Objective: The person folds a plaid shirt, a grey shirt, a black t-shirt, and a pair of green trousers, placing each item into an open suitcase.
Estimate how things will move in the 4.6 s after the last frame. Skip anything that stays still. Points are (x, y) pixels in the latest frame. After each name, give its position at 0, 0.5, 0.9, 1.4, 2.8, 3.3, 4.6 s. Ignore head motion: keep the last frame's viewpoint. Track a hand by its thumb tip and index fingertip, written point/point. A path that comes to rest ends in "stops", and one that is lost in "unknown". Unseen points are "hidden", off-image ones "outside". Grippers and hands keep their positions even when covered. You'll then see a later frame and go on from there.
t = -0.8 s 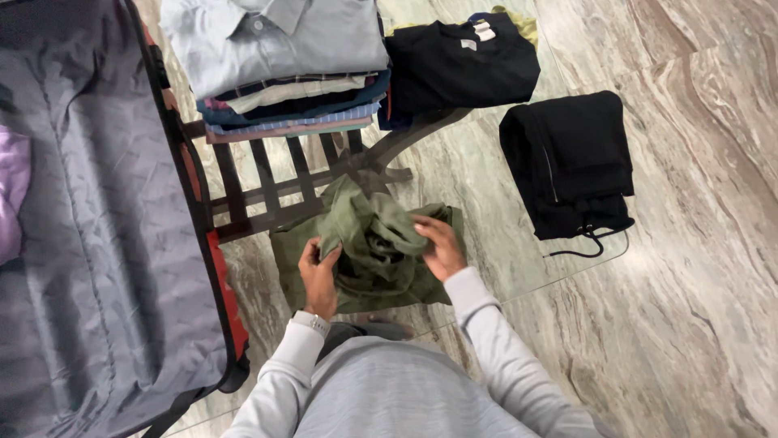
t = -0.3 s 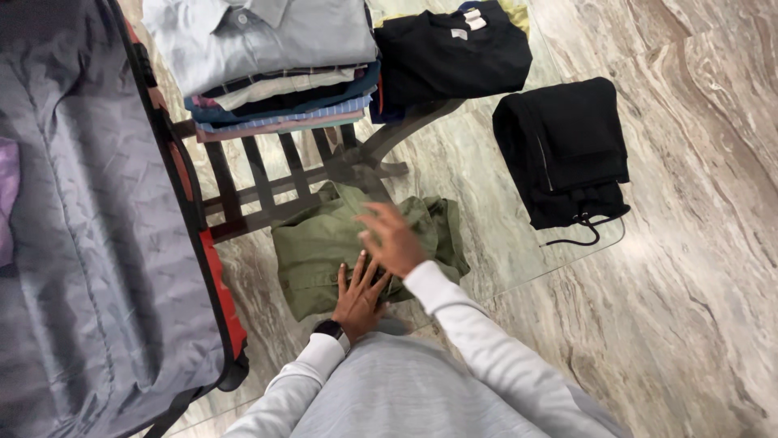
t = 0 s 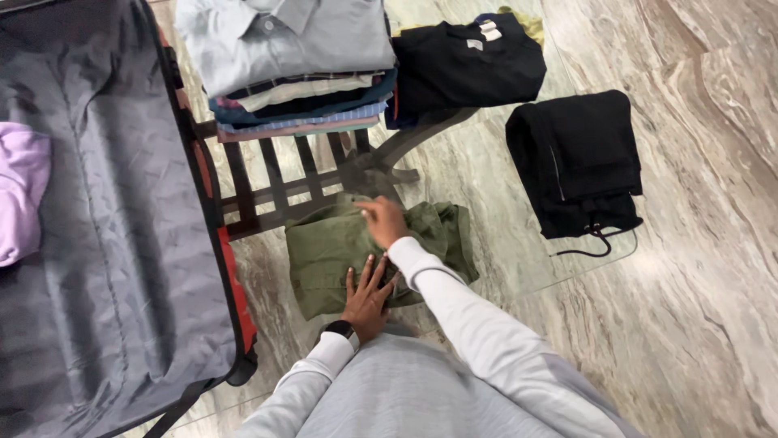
olive green garment: (374, 253) (378, 252) (375, 254) (376, 256) (340, 241) (356, 252) (335, 223)
left hand: (385, 311)/(397, 274) (379, 287)/(380, 273) (312, 230)/(300, 220) (305, 241)/(280, 207) (282, 243)/(275, 206) (357, 321)/(357, 309) (298, 268)/(305, 258)
right hand: (359, 213)/(354, 200) (447, 219)/(442, 210) (371, 276)/(366, 216) (384, 255)/(384, 229) (337, 199)/(334, 170) (432, 257)/(407, 261) (398, 244)/(380, 222)

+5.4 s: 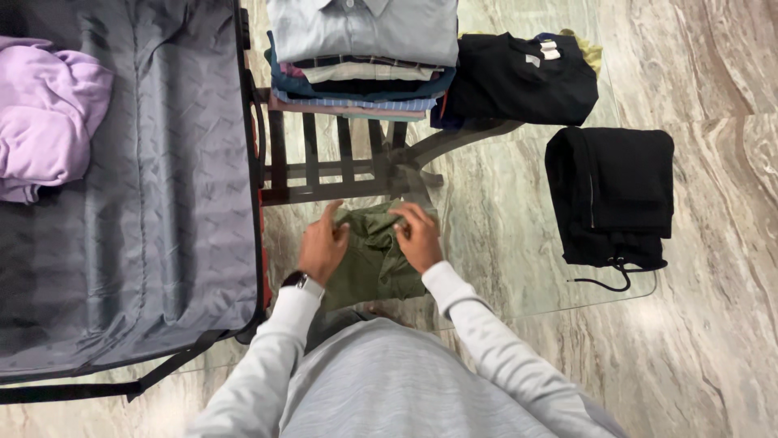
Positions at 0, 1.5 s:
right hand: (396, 227)/(392, 215) (395, 252)/(398, 223)

